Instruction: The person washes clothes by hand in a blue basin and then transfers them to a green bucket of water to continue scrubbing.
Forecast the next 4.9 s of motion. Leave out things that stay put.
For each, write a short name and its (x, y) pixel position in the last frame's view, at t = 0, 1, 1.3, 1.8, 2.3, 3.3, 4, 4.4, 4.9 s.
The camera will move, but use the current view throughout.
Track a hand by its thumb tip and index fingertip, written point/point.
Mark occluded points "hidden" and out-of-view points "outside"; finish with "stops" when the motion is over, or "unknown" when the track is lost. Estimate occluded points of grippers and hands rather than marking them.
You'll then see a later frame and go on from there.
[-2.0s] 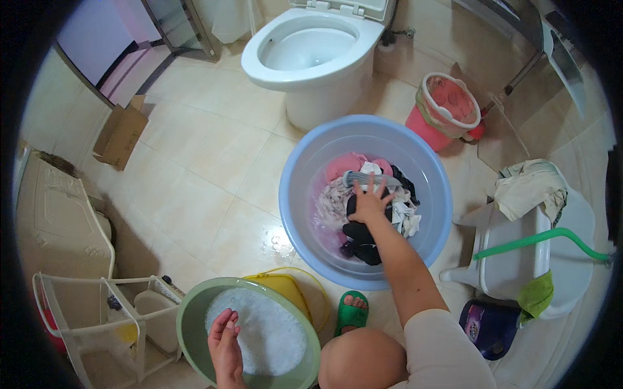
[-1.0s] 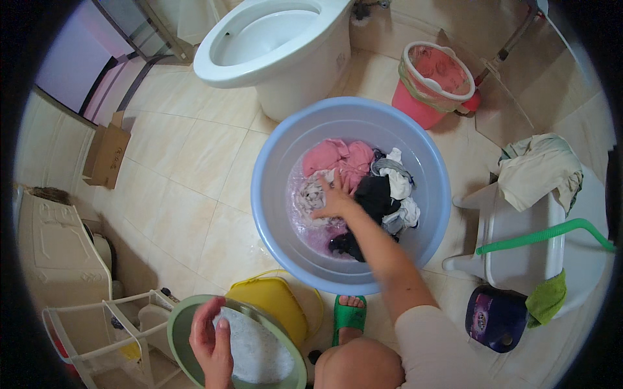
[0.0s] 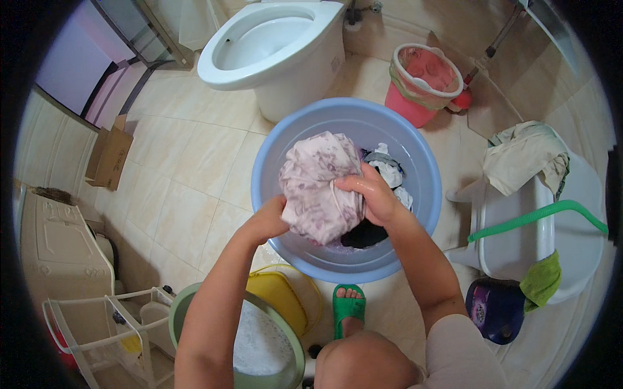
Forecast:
pink garment: (318, 189) (307, 206) (311, 192) (321, 164) stops
pale floral garment: (320, 187) (334, 187) (334, 187) (334, 187) (334, 187) hidden hidden hidden hidden
large black garment: (364, 233) (364, 233) (364, 233) (316, 227) (312, 223) (317, 230) (324, 217) (305, 210) (265, 173)
gray sock: (382, 159) (345, 159) (335, 160) (365, 161) hidden hidden hidden hidden hidden
left hand: (306, 216)/(306, 203) (298, 213)/(287, 196) (302, 219)/(293, 196) (297, 227)/(292, 201) (286, 226)/(280, 202) (316, 217)/(314, 205) (306, 226)/(304, 199) (269, 198)/(284, 179) (227, 131)/(238, 109)
right hand: (339, 182)/(325, 162) (349, 198)/(350, 186) (360, 157)/(369, 123) (334, 233)/(335, 209) (378, 187)/(386, 171) (380, 174)/(380, 154) (343, 209)/(343, 195) (410, 152)/(406, 151) (304, 210)/(308, 190)

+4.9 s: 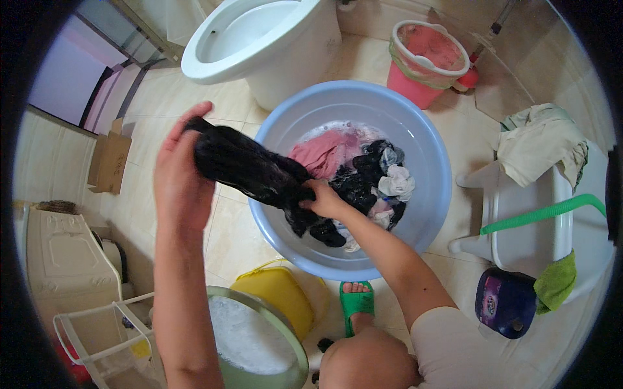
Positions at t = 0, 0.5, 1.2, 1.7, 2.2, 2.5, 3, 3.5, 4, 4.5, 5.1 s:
large black garment: (255, 170) (277, 170) (332, 190) (327, 203) (333, 195) (326, 208) (331, 199) (332, 200) (321, 185) (304, 152) (313, 150)
cream cloth: (354, 238) (354, 238) (354, 238) (354, 238) (354, 238) (354, 238) (354, 238) (357, 246) (404, 350) (402, 314) (382, 310)
left hand: (201, 133)/(213, 107) (173, 154)/(188, 145) (241, 178)/(243, 172) (245, 191)/(248, 184) (252, 193)/(254, 185) (257, 199)/(259, 190) (284, 200)/(282, 191) (306, 202)/(298, 193) (310, 164)/(329, 152) (251, 141)/(291, 126) (276, 135)/(275, 127)
right hand: (304, 203)/(306, 182) (377, 144)/(373, 133) (337, 213)/(334, 204) (344, 210)/(352, 203) (346, 196)/(342, 182) (337, 205)/(332, 196) (362, 240)/(361, 186) (355, 224)/(354, 201) (358, 211)/(355, 164) (353, 150)/(332, 119) (333, 122)/(326, 107)

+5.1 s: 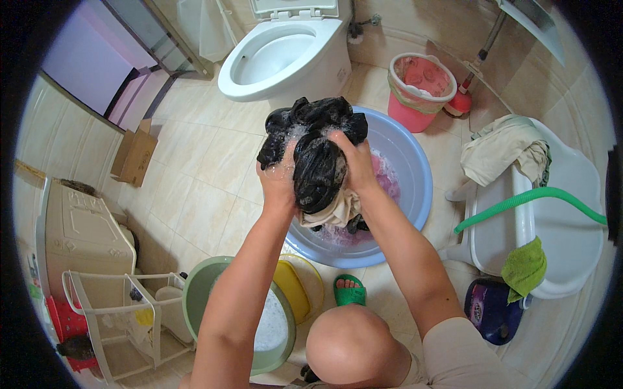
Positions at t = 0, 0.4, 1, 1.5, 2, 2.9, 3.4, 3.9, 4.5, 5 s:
pink garment: (343, 165) (343, 165) (343, 165) (343, 165) (343, 165) (343, 165) (343, 165) (343, 165) (343, 165) (359, 164)
large black garment: (315, 151) (320, 152) (300, 156) (144, 299) (210, 318) (229, 295) stops
cream cloth: (333, 209) (337, 215) (305, 240) (171, 377) (249, 340) (273, 325) stops
left hand: (293, 139)/(292, 135) (302, 138)/(302, 137) (267, 147)/(275, 144) (118, 317)/(129, 281) (209, 328)/(199, 317) (264, 314)/(239, 295) (248, 321)/(226, 302) (237, 316)/(219, 304) (227, 314)/(213, 302) (228, 309)/(213, 298)
right hand: (329, 133)/(326, 124) (336, 132)/(331, 126) (320, 127)/(312, 125) (137, 272)/(139, 258) (209, 302)/(212, 285) (244, 260)/(237, 247) (357, 202)/(360, 196) (325, 227)/(332, 209) (303, 187)/(311, 169) (356, 186)/(362, 164)

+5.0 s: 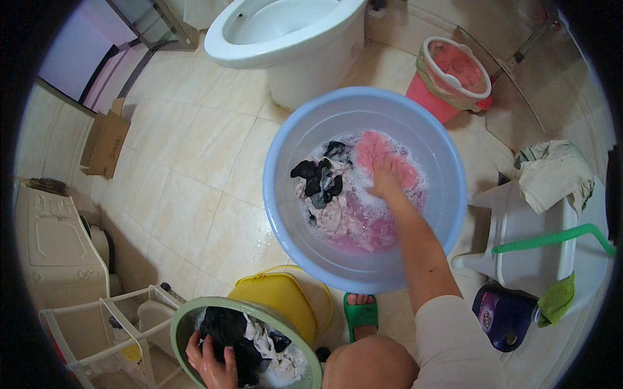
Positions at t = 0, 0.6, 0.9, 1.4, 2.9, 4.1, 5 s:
pink garment: (384, 160) (319, 191) (321, 195) (326, 210) (354, 223) (355, 215) (350, 198)
right hand: (370, 183)/(379, 157) (326, 205)/(319, 185) (324, 200)/(335, 152) (329, 208)/(333, 183) (375, 215)/(381, 183) (368, 221)/(367, 186) (362, 201)/(364, 177)

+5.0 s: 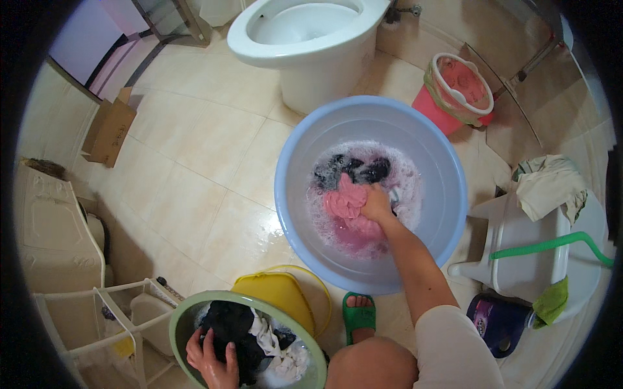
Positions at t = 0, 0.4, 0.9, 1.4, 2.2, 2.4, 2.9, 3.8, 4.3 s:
pink garment: (350, 203) (351, 214) (355, 192) (175, 377) (267, 366) stops
large black garment: (233, 333) (233, 333) (231, 322) (235, 324) (214, 316) stops
small black sock: hidden hidden hidden hidden hidden hidden (374, 173) (335, 217) (334, 229)
left hand: (232, 347)/(210, 331) (233, 366)/(210, 350) (265, 353)/(241, 330) (229, 338)/(216, 320) (205, 355)/(186, 341) (251, 358)/(219, 344) (240, 354)/(229, 347) (239, 352)/(227, 348) (243, 346)/(226, 339)
right hand: (362, 207)/(365, 184) (357, 214)/(359, 195) (369, 191)/(367, 161) unknown

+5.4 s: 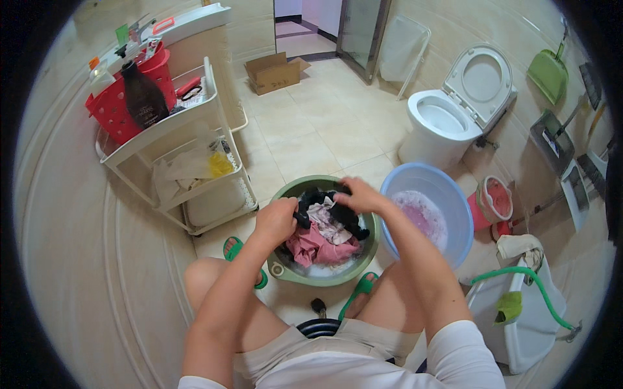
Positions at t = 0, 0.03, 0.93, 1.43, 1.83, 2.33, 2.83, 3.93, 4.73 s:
pink garment: (319, 248) (319, 248) (319, 261) (320, 257) (316, 261) (323, 263) (329, 268) stops
pale floral garment: (328, 222) (328, 222) (320, 223) (326, 224) (323, 233) (328, 237) hidden hidden hidden
left hand: (292, 218)/(293, 211) (294, 219)/(293, 212) (319, 250)/(310, 219) (304, 226)/(290, 215) (298, 218)/(286, 223) (292, 209)/(292, 209) (294, 206)/(292, 233) (310, 227)/(293, 221) (300, 214)/(287, 184)
right hand: (337, 199)/(341, 185) (336, 203)/(340, 188) (323, 232)/(324, 205) (338, 212)/(350, 205) (320, 220)/(338, 204) (324, 216)/(322, 188) (337, 240)/(323, 222) (313, 216)/(325, 218) (326, 190)/(335, 195)

